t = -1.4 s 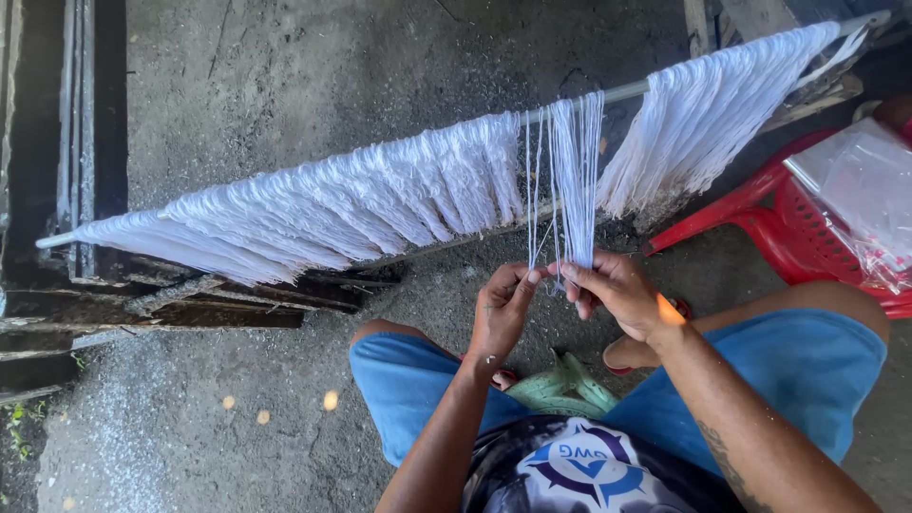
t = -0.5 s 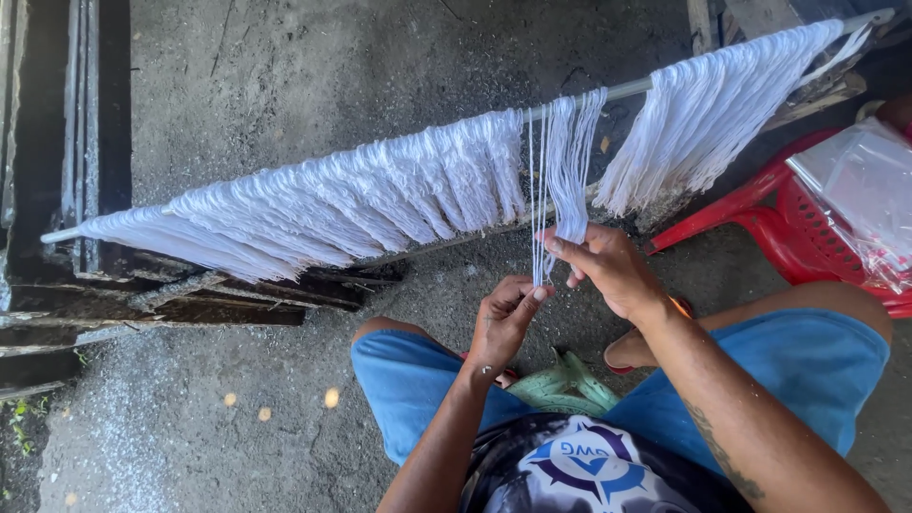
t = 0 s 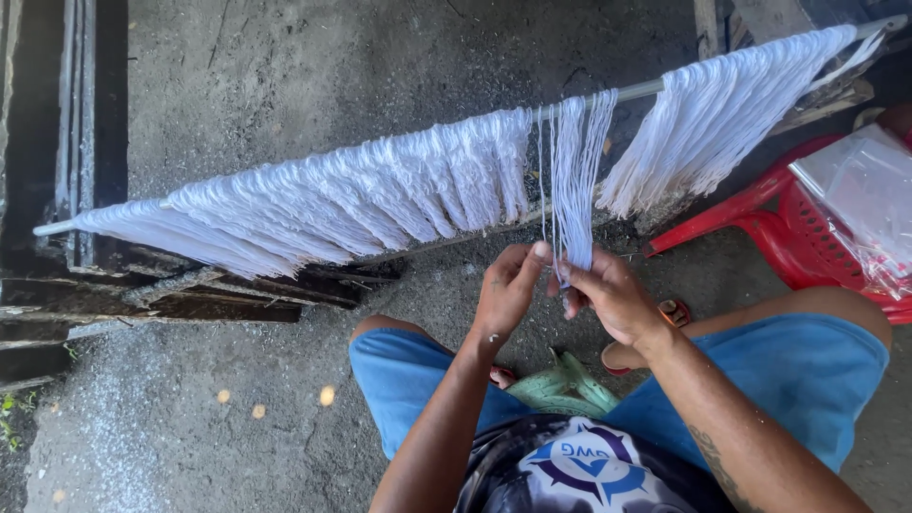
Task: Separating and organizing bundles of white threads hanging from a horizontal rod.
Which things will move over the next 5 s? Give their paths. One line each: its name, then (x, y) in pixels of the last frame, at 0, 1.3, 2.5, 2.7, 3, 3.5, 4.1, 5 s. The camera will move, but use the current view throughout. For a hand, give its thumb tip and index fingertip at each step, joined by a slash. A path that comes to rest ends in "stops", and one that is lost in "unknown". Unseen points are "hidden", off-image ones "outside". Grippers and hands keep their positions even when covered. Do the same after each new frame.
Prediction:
small white thread bundle: hidden hidden (510, 165) (508, 163) (557, 145) (564, 184) (569, 203) (563, 197)
left hand: (544, 243)/(550, 262) (569, 278)/(576, 287) (489, 140)/(498, 111) (485, 138)/(493, 114) (509, 147)/(490, 115) (532, 204)/(519, 156) (536, 216)/(546, 204) (584, 255)/(578, 251)
right hand: (557, 264)/(557, 269) (570, 288)/(570, 309) (544, 159)/(544, 131) (516, 148)/(513, 135) (565, 129)/(560, 131) (556, 250)/(552, 262) (572, 308)/(557, 311) (582, 246)/(575, 229)

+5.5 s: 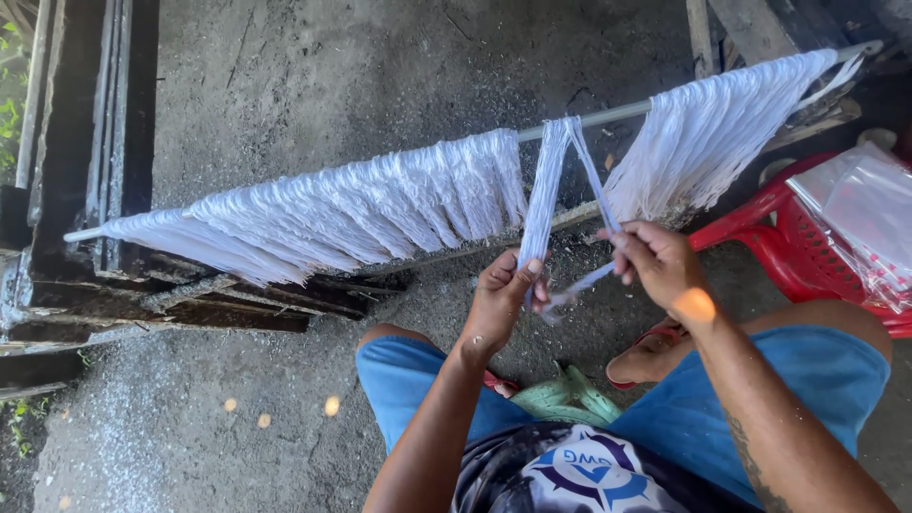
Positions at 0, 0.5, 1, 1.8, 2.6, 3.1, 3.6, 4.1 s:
small white thread bundle: (544, 200) (544, 200) (556, 198) (558, 209) (551, 199) (555, 195) (553, 199) (563, 202)
left hand: (538, 261)/(545, 259) (539, 274)/(537, 268) (519, 259)/(527, 260) (542, 265)/(544, 249) (534, 276)/(539, 276) (518, 270)/(528, 271) (536, 288)/(536, 280) (518, 274)/(528, 267)
right hand: (617, 231)/(611, 238) (582, 256)/(580, 257) (566, 254)/(567, 259) (578, 266)/(569, 269) (615, 250)/(610, 255) (577, 262)/(570, 260) (561, 274)/(561, 274) (573, 267)/(562, 266)

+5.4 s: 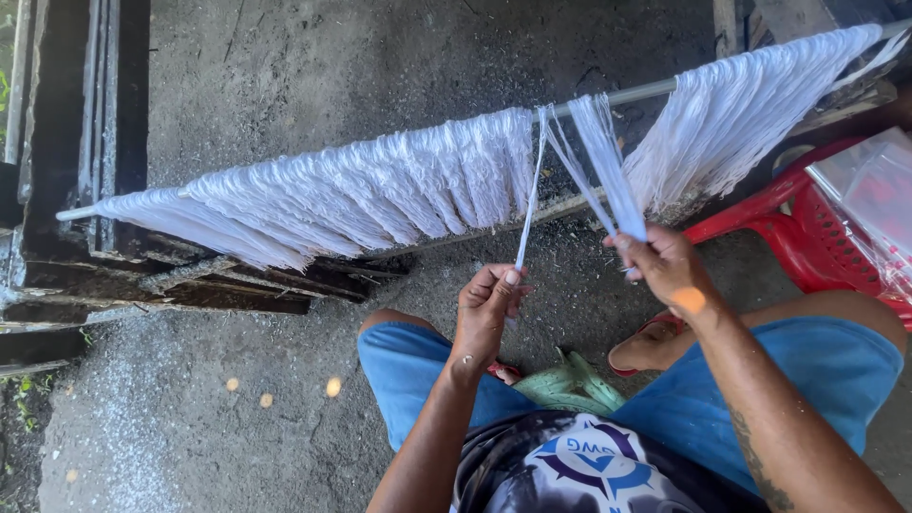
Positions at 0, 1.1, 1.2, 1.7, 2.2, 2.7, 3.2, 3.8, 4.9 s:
small white thread bundle: (598, 174) (583, 192) (593, 200) (733, 147) hidden hidden hidden hidden hidden
small white thread bundle: hidden hidden hidden hidden (532, 164) (583, 130) (572, 149) (582, 194) (558, 187)
left hand: (513, 272)/(523, 273) (592, 260)/(606, 272) (607, 285)/(620, 298) (540, 317)/(548, 303) (480, 163)/(486, 147) (500, 125)/(503, 111) (508, 138)/(494, 105) (541, 227)/(532, 206) (548, 252)/(551, 257)
right hand: (621, 239)/(616, 249) (614, 221)/(605, 203) (595, 199)/(578, 183) (763, 191)/(737, 212) (597, 249)/(587, 243) (604, 119)/(596, 108) (565, 176)/(549, 181) (591, 288)/(577, 301) (633, 213)/(626, 213)

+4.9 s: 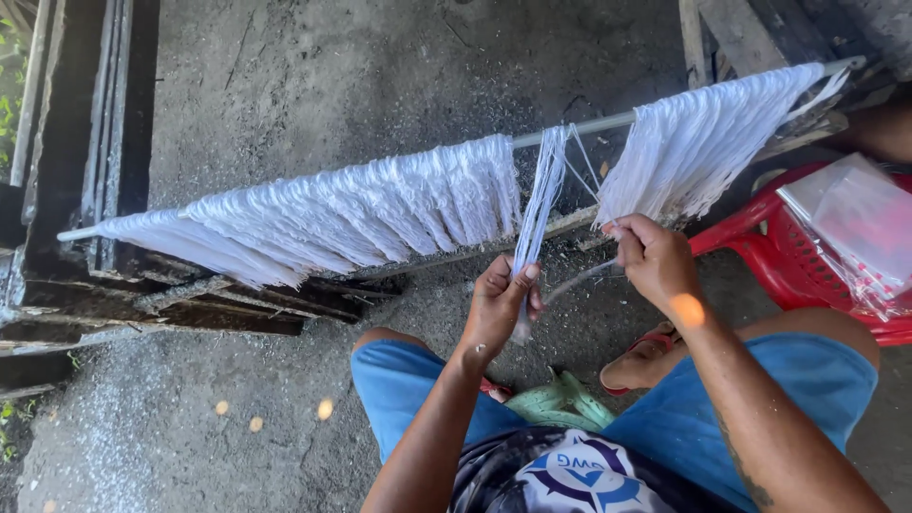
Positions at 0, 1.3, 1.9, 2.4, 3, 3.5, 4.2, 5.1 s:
small white thread bundle: (542, 207) (549, 205) (552, 203) (571, 198) (568, 201) (565, 203) (573, 203) hidden
left hand: (534, 268)/(537, 274) (517, 273)/(528, 274) (541, 292)/(535, 288) (510, 293)/(512, 291) (513, 284)/(512, 285) (524, 299)/(521, 298) (563, 331)/(564, 329) (483, 153)/(493, 135)
right hand: (614, 232)/(608, 232) (573, 261)/(565, 260) (539, 273)/(538, 271) (597, 248)/(588, 261) (564, 272)/(560, 270) (544, 283)/(537, 278) (567, 286)/(549, 293) (522, 174)/(517, 165)

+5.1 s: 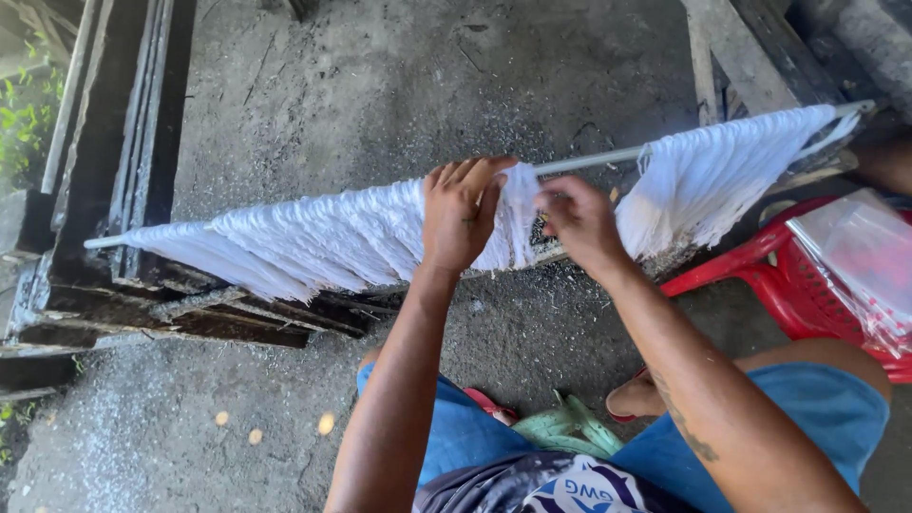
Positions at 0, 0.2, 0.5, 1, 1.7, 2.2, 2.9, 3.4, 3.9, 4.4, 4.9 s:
small white thread bundle: (522, 211) (576, 195) (556, 185) (568, 189) (569, 185) (587, 217) (600, 236) (587, 253) (586, 239) (564, 226) (580, 237)
left hand: (503, 179)/(515, 162) (502, 181)/(518, 170) (527, 180)/(511, 168) (522, 194)/(513, 158) (513, 192)/(507, 169) (523, 192)/(515, 159) (550, 254)/(554, 241) (560, 239)/(576, 247) (574, 277)/(568, 275) (540, 277)/(545, 290) (596, 288)/(587, 286)
right hand: (539, 199)/(535, 191) (599, 185)/(601, 172) (549, 186)/(551, 182) (546, 195)/(555, 188) (574, 174)/(574, 167) (580, 257)/(565, 251) (604, 306)/(588, 305) (593, 327)/(574, 343) (621, 265)/(618, 266) (651, 254)/(644, 256) (574, 376)/(571, 381)

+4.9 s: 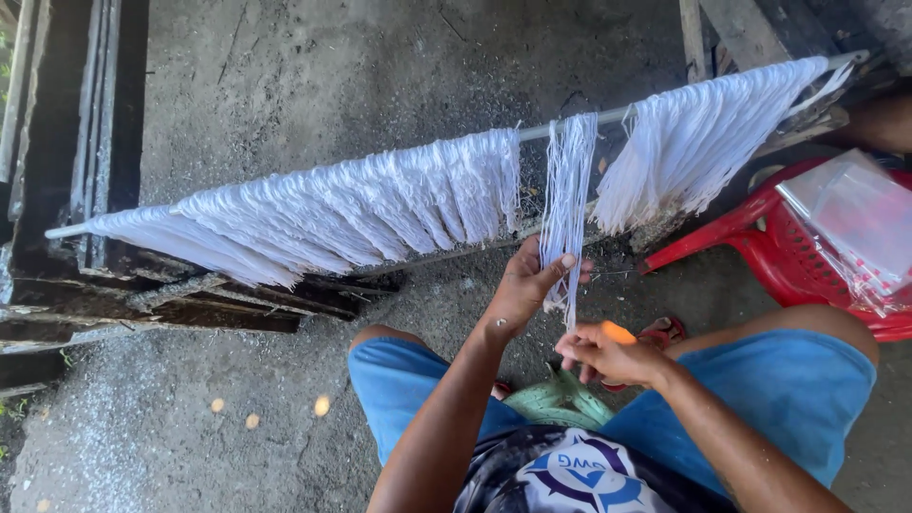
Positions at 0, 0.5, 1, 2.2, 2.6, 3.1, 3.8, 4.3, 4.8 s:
small white thread bundle: (567, 207) (569, 203) (553, 189) (580, 183) (573, 191) (576, 194) (564, 206) (576, 211) (568, 205)
left hand: (584, 257)/(575, 256) (556, 255)/(561, 261) (520, 258)/(526, 251) (516, 265)/(527, 273) (539, 295)/(547, 307) (538, 222)/(541, 212) (544, 299)/(562, 308) (556, 221)/(560, 207) (602, 250)/(583, 253)
right hand: (565, 348)/(562, 352) (580, 244)/(579, 246) (620, 221)/(618, 235) (625, 221)/(617, 239) (575, 251)/(564, 253) (557, 267)/(556, 266) (547, 267)/(542, 266) (573, 287)/(573, 309) (581, 241)/(577, 236)

